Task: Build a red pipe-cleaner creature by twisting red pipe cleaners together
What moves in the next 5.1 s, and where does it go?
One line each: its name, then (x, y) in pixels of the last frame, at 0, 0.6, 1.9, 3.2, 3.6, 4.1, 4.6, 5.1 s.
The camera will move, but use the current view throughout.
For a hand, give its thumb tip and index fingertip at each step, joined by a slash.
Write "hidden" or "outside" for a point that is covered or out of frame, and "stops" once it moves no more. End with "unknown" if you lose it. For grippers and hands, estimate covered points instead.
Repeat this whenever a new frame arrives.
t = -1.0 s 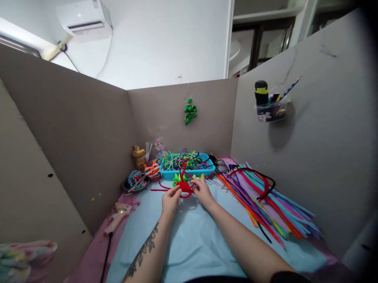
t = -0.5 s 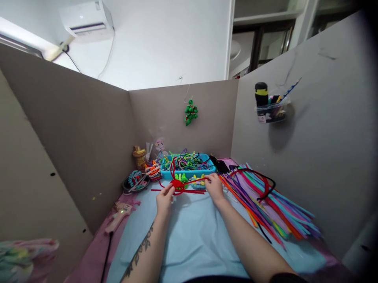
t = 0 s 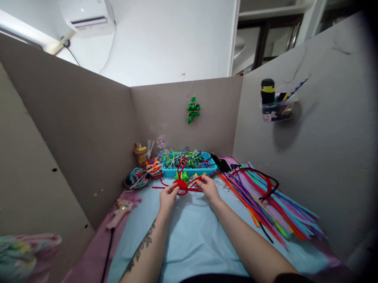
right hand: (196, 180)/(198, 181) (190, 188)/(192, 186) (189, 189)/(188, 187) (188, 188)/(185, 189) (188, 186)/(188, 187) (187, 187)/(188, 189) unknown

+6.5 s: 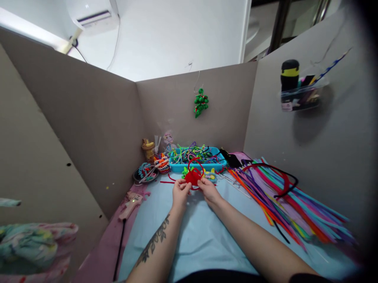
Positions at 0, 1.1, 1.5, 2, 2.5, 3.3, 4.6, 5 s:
left hand: (191, 183)/(185, 183) (191, 183)/(185, 182) (190, 182)/(185, 180) (195, 186)/(192, 183) (193, 185)/(190, 183) (195, 185)/(188, 185) (195, 186)/(192, 180) (193, 186)/(192, 181)
right hand: (196, 180)/(199, 185) (200, 177)/(202, 178) (199, 179)/(201, 178) (197, 180)/(201, 179) (196, 182)/(200, 180) stops

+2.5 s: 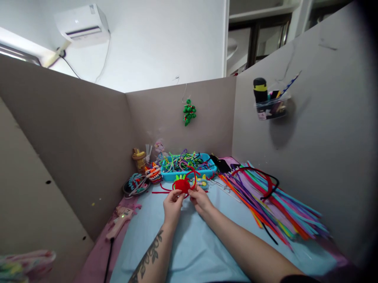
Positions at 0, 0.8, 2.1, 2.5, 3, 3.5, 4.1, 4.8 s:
left hand: (185, 194)/(182, 192) (186, 194)/(180, 194) (187, 195)/(184, 189) (185, 195)/(184, 190) (178, 191)/(176, 187) (175, 189)/(172, 186) (180, 191)/(177, 187) (183, 193)/(181, 189)
right hand: (188, 190)/(192, 189) (189, 190)/(193, 189) (188, 190)/(193, 190) (187, 191)/(192, 191) (196, 189)/(193, 181) (200, 183)/(195, 181) (186, 192)/(188, 190) (184, 193)/(182, 191)

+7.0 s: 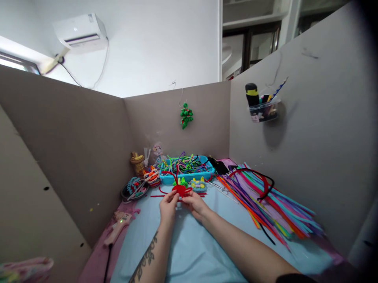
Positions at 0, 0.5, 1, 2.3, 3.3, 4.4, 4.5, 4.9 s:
right hand: (182, 200)/(182, 194) (182, 200)/(180, 197) (182, 196)/(183, 194) (183, 192)/(183, 192) (185, 191)/(185, 192) (197, 179)/(197, 181) (198, 179)/(196, 178) (184, 191)/(184, 190)

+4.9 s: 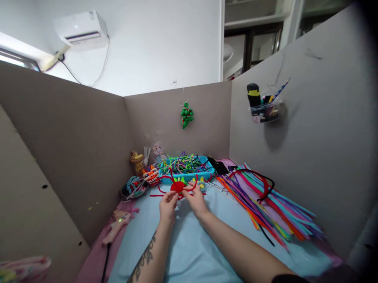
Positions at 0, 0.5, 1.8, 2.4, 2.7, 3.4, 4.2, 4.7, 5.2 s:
red pipe-cleaner creature: (178, 187) (182, 188) (183, 186) (179, 189) (185, 192) (177, 191) stops
left hand: (179, 194)/(176, 193) (185, 197)/(181, 197) (184, 196)/(183, 197) (176, 194)/(172, 190) (176, 195)/(169, 191) (178, 193)/(174, 187) (178, 195)/(176, 193) (172, 192)/(176, 192) (179, 198)/(175, 188)
right hand: (183, 191)/(184, 190) (188, 186)/(186, 193) (187, 190)/(189, 190) (186, 190)/(185, 191) (188, 189)/(189, 189) (182, 196)/(182, 197) (183, 198)/(185, 199) (185, 196)/(185, 187) (183, 195)/(185, 196)

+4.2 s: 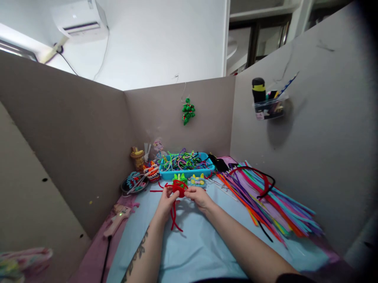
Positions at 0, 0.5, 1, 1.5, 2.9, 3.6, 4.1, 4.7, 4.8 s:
right hand: (183, 193)/(185, 195) (184, 192)/(185, 183) (183, 191)/(184, 192) (183, 194)/(183, 192) (185, 187)/(189, 195) (184, 189)/(189, 196) (187, 186)/(188, 190) (195, 184)/(191, 184) (193, 184)/(190, 184)

